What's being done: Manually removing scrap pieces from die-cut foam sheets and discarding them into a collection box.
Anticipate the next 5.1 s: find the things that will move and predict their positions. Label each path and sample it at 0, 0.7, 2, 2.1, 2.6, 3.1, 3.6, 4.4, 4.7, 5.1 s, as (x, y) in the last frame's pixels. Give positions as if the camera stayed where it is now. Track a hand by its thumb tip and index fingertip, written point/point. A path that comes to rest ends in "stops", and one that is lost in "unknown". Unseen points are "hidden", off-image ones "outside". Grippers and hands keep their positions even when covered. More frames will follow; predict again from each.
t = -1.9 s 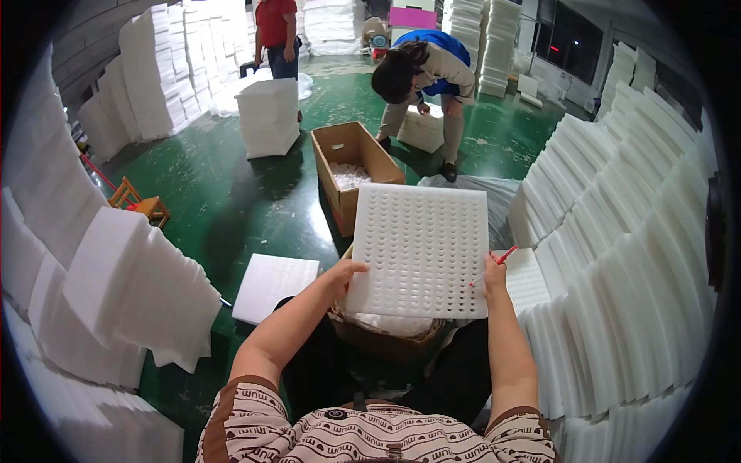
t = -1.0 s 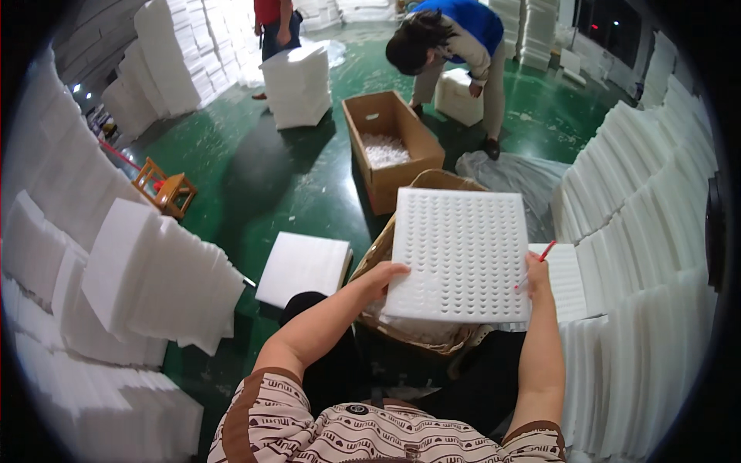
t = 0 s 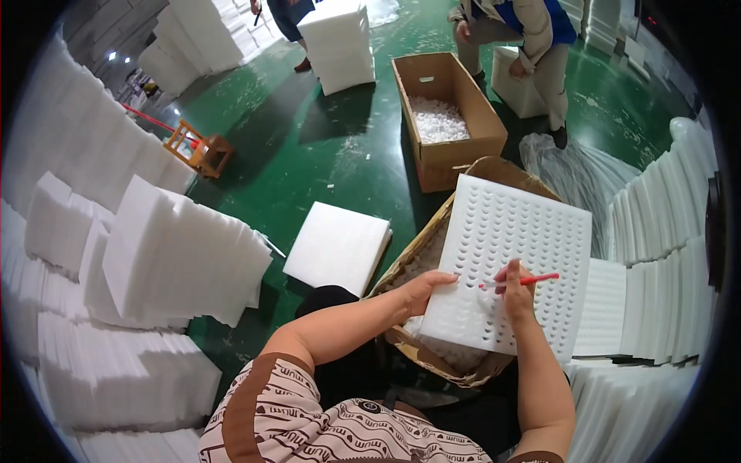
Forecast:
white perforated foam sheet: (513, 264) (507, 278) (508, 283) stops
red pen: (520, 281) (533, 293) (510, 299) (509, 300) (488, 308) (534, 305) (501, 312) (525, 312) (491, 330) (494, 320)
right hand: (513, 262)/(498, 282) (533, 269)/(512, 291) (494, 279)/(489, 297) (486, 282)/(481, 299) (483, 282)/(477, 297) (518, 286)/(507, 307) (479, 294)/(481, 309) (517, 291)/(504, 314) (483, 305)/(483, 320) (490, 303)/(490, 317)

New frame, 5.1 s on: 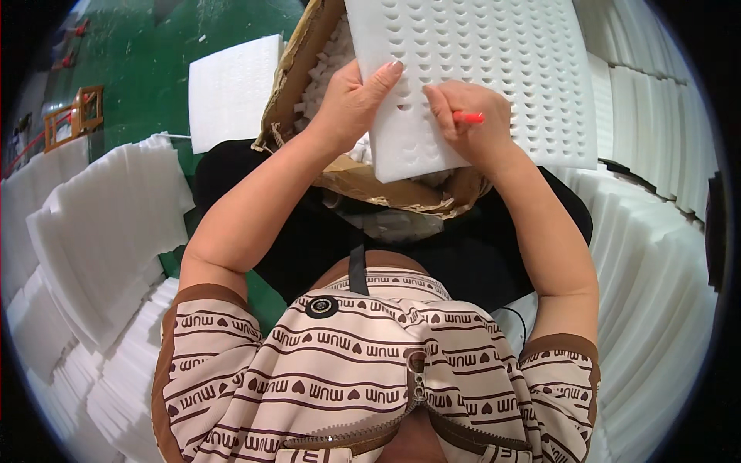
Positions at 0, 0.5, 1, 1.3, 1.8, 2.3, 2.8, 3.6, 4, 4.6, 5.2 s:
white perforated foam sheet: (477, 67) (478, 65) (478, 67) (478, 67) (482, 68) (479, 71) (483, 51) (492, 39) (489, 46) (480, 49) (435, 25)
red pen: (463, 117) (446, 130) (511, 124) (522, 106) (453, 143) (500, 128) (428, 167) (447, 82) (453, 85) (476, 113) (470, 129)
left hand: (397, 66)/(403, 73) (406, 69)/(407, 73) (399, 73)/(401, 74) (398, 73)/(403, 74) (405, 74)/(407, 76) (402, 70)/(407, 76) (400, 71)/(406, 79) (383, 100)/(403, 96) (390, 95)/(409, 90) (394, 101)/(410, 84) (385, 92)/(394, 73)
right hand: (448, 92)/(455, 113) (405, 102)/(417, 119) (475, 88)/(470, 121) (422, 105)/(441, 124) (423, 114)/(427, 139) (433, 105)/(436, 130) (401, 124)/(417, 138) (408, 68)/(406, 95) (421, 65)/(413, 97) (449, 87)/(434, 116) (457, 99)/(442, 127)

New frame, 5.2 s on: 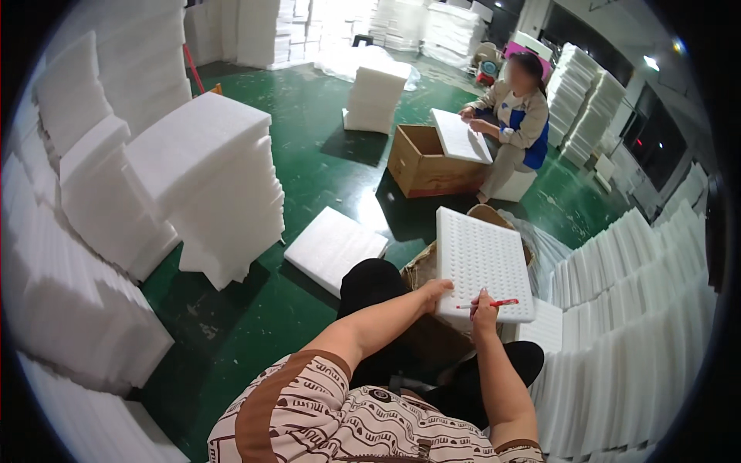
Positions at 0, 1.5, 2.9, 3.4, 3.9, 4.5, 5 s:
white perforated foam sheet: (483, 264) (500, 303) (505, 298) stops
red pen: (489, 304) (501, 315) (505, 309) (517, 313) (517, 316) (481, 330) (477, 328)
left hand: (451, 287)/(452, 285) (473, 296)/(472, 303) (475, 297)/(473, 302) (474, 293)/(474, 300) (470, 293)/(469, 298) stops
right hand: (487, 290)/(477, 302) (488, 303)/(483, 314) (500, 291)/(489, 308) (515, 297)/(505, 313) (497, 307)/(498, 318) (474, 308)/(476, 321) (467, 308)/(468, 318)

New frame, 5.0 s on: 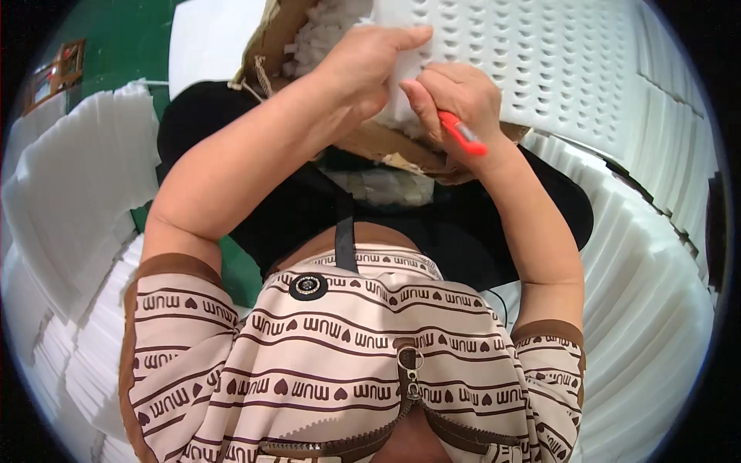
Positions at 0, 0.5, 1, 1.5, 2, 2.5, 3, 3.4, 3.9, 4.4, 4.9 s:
white perforated foam sheet: (521, 41) outside hidden hidden hidden hidden hidden (603, 92) stops
red pen: (457, 130) (490, 90) (485, 65) (507, 60) (486, 56) (466, 62) (637, 72) (576, 141) (574, 138) (555, 95) (560, 103)
left hand: (431, 42)/(438, 45) (386, 3)/outside outside outside outside outside outside outside outside (370, 3)/outside (391, 32)/(396, 22)
right hand: (425, 83)/(434, 102) (463, 82)/(448, 103) (486, 35)/(458, 27) (486, 32)/(466, 21) (471, 27)/(452, 21) (451, 30)/(433, 32) (628, 45)/(617, 40) (575, 120)/(568, 118) (567, 133)/(570, 141) (560, 105)/(581, 91) (540, 83)/(551, 70)

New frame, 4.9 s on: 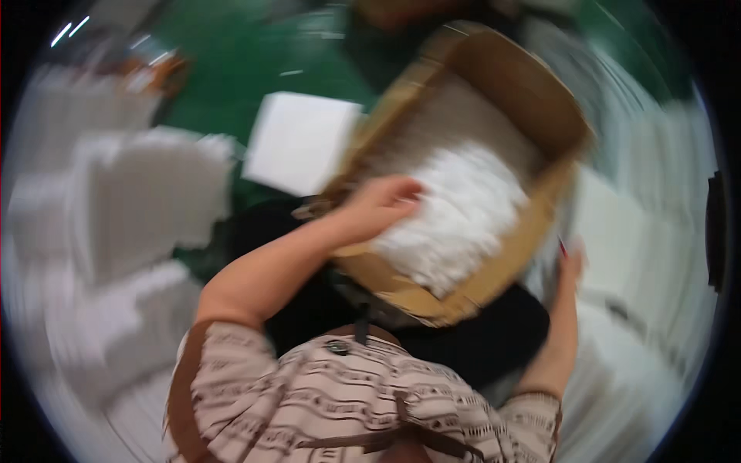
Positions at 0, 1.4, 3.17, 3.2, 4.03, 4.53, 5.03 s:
white die-cut foam sheet: (81, 208) (49, 212) (363, 180) (358, 174) (477, 188) (459, 188) (474, 189)
red pen: (564, 249) (505, 187) (557, 278) (551, 278) (549, 285) (551, 283) (580, 287)
left hand: (414, 208)/(422, 196) (64, 240)/(60, 240) (289, 227)/(303, 203) (292, 223)/(305, 201) outside/(181, 462) (157, 461)/(131, 438) outside/(191, 453)
right hand: (549, 231)/(562, 218) (498, 167)/(484, 162) (553, 264)/(530, 252) (549, 268)/(526, 255) (528, 272)/(516, 242) (524, 274)/(515, 244) (555, 274)/(547, 241)

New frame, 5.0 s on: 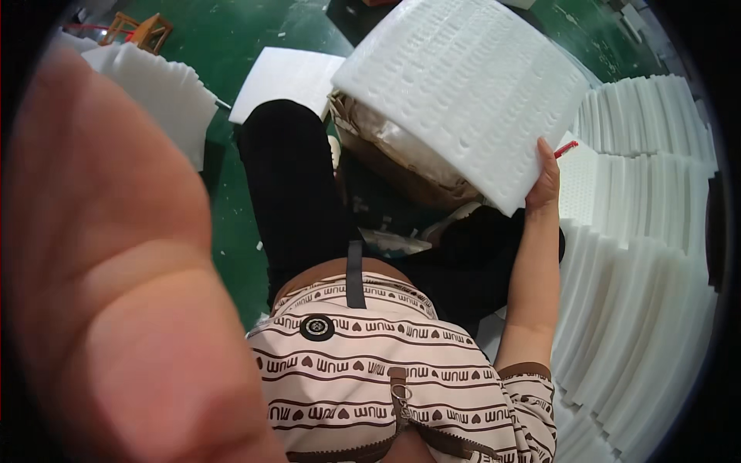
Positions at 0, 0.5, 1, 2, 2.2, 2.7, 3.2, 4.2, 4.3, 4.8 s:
red pen: (563, 150) (567, 129) (548, 138) (518, 143) (495, 141) (517, 135) (526, 128) (480, 137) (490, 132) (509, 132)
left hand: (242, 446)/(187, 379) (362, 84)/(353, 76) (402, 81)/(398, 80) (407, 93)/(406, 96) (413, 95)/(412, 94) (413, 95)/(411, 95) (413, 99)/(411, 96) (418, 106)/(416, 102) stops
right hand: (542, 139)/(526, 125) (539, 124)/(523, 117) (581, 125)/(530, 102) (495, 126)/(494, 140) (475, 124)/(476, 136) (491, 118)/(487, 128) (515, 108)/(507, 125) (482, 114)/(474, 125) (473, 111)/(466, 125) (489, 114)/(487, 131)

